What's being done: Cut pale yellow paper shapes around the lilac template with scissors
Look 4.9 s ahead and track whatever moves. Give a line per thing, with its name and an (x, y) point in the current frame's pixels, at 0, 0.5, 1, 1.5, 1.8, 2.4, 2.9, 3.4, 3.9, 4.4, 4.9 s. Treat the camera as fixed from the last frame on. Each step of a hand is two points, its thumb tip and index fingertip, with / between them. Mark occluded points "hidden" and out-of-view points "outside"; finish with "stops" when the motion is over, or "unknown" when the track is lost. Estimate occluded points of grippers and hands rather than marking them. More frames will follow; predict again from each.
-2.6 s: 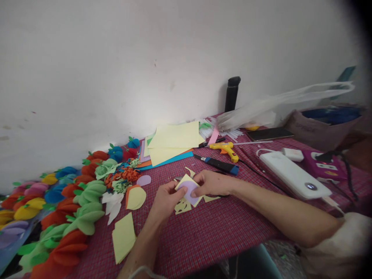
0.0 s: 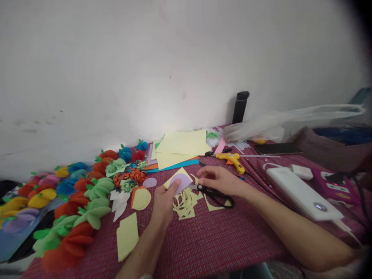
lilac template with pale yellow paper stack: (179, 181) (170, 178) (161, 178) (161, 178) (161, 179) (161, 178) (165, 178) stops
black-handled scissors: (209, 192) (206, 189) (200, 190) (193, 198) (191, 195) (192, 189) stops
left hand: (181, 182)/(184, 180) (170, 179)/(174, 176) (160, 178)/(165, 176) (160, 178)/(165, 175) (161, 178)/(167, 177) (161, 176)/(166, 175) (165, 176)/(171, 176) stops
right hand: (200, 182)/(197, 180) (222, 198)/(209, 185) (202, 209)/(196, 198) (192, 210)/(185, 198) (189, 207)/(185, 197) (192, 195)/(188, 189) (192, 202)/(184, 193) stops

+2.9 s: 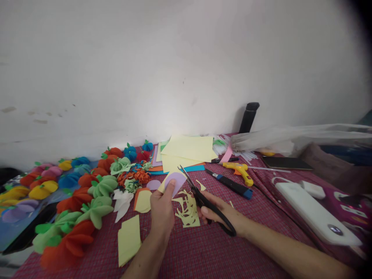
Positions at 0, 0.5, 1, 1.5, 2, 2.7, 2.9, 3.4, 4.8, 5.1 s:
black-handled scissors: (202, 199) (201, 199) (200, 199) (200, 198) (201, 199) (207, 198) (208, 199) stops
left hand: (175, 181)/(179, 181) (175, 182)/(179, 183) (176, 182)/(180, 184) (175, 182)/(179, 181) (175, 182)/(179, 182) (176, 183)/(180, 182) (177, 183)/(180, 181) (180, 184)/(183, 182) stops
right hand: (202, 210)/(192, 200) (202, 211)/(192, 199) (200, 211)/(192, 200) (200, 210)/(191, 198) (201, 211)/(192, 199) (207, 211)/(198, 202) (209, 210)/(197, 198) (208, 211)/(198, 199) (209, 211)/(199, 202) (212, 211)/(204, 206)

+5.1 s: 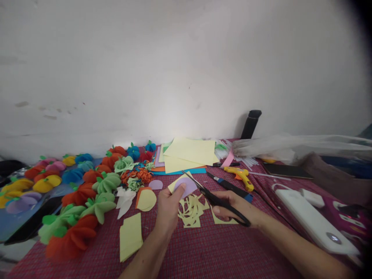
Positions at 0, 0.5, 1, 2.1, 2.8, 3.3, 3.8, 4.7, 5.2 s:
lilac template with pale yellow paper stack: (184, 185) (187, 187) (191, 191) (192, 194) (195, 198) (198, 202) (200, 205) (203, 210) (204, 213)
black-handled scissors: (213, 199) (221, 199) hidden (226, 202) (233, 201) hidden hidden (210, 190) (204, 193)
left hand: (185, 185)/(187, 183) (189, 186)/(192, 187) (193, 191)/(196, 194) (194, 193)/(198, 194) (198, 196)/(201, 198) (201, 200)/(205, 201) (202, 203)/(206, 203) (204, 209)/(203, 215) (204, 213)/(201, 219)
right hand: (214, 211)/(206, 207) (223, 213)/(213, 207) unknown

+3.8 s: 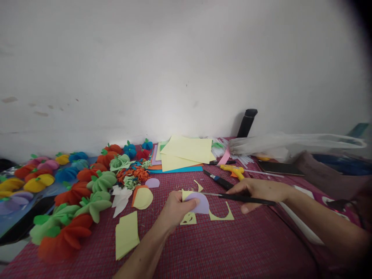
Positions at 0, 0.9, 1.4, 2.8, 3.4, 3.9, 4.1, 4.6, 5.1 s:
lilac template with pale yellow paper stack: (196, 202) (199, 207) (200, 211) (177, 188) (174, 187) (180, 193) stops
black-handled scissors: hidden (207, 188) (200, 191) (201, 179) (207, 216) (202, 209) stops
left hand: (199, 201)/(203, 201) (200, 206)/(199, 212) (201, 210)/(197, 216) (181, 182)/(180, 181) (177, 181)/(175, 178) (183, 185)/(184, 185) stops

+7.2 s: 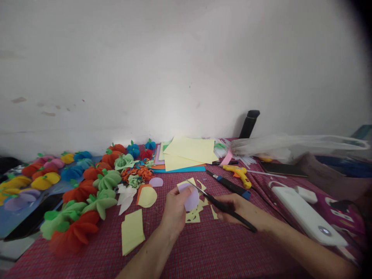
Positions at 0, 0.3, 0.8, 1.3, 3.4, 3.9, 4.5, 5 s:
lilac template with pale yellow paper stack: (189, 195) (191, 197) (195, 202) (197, 204) (201, 211) (201, 211) (201, 213) (191, 196)
black-handled scissors: (220, 206) (224, 206) (230, 209) (225, 207) (234, 202) (234, 203) (235, 201) (215, 181)
left hand: (193, 187)/(193, 187) (196, 190)/(195, 190) (202, 195)/(201, 195) (204, 197)/(203, 198) (210, 206)/(209, 205) (210, 207)/(210, 204) (211, 208)/(210, 208) (195, 188)/(195, 189)
right hand: (219, 217)/(210, 213) (223, 218)/(215, 215) (232, 225)/(223, 217) (227, 223)/(221, 216) (241, 215)/(224, 209) (243, 218)/(225, 210) (244, 214)/(229, 209) (213, 192)/(212, 187)

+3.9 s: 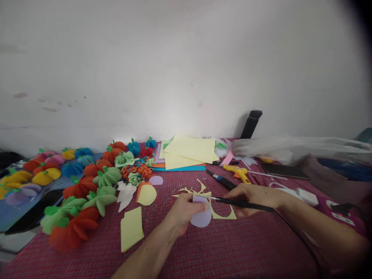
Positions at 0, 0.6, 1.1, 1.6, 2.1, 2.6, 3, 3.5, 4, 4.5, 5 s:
lilac template with pale yellow paper stack: (201, 211) (201, 212) (191, 195) (188, 191) (191, 195) (187, 190) stops
black-handled scissors: (234, 203) (235, 202) (216, 181) (202, 176) (202, 177) (214, 203) (213, 202) (213, 201) (213, 201) (213, 199) (217, 197)
left hand: (210, 206)/(210, 204) (210, 208)/(210, 208) (195, 187)/(195, 188) (192, 184)/(192, 184) (195, 187)/(195, 189) (190, 182)/(190, 185) (190, 183)/(190, 185) (190, 183)/(190, 185) (190, 183)/(190, 184) (190, 183)/(190, 185) (188, 182)/(187, 183)
right hand: (243, 219)/(224, 210) (243, 215)/(229, 209) (213, 192)/(212, 187) (194, 190)/(197, 176) (196, 192)/(196, 177) (218, 216)/(206, 207) (214, 215)/(204, 207) (215, 214)/(206, 207) (215, 214)/(206, 209) (213, 208)/(207, 207) (231, 206)/(218, 194)

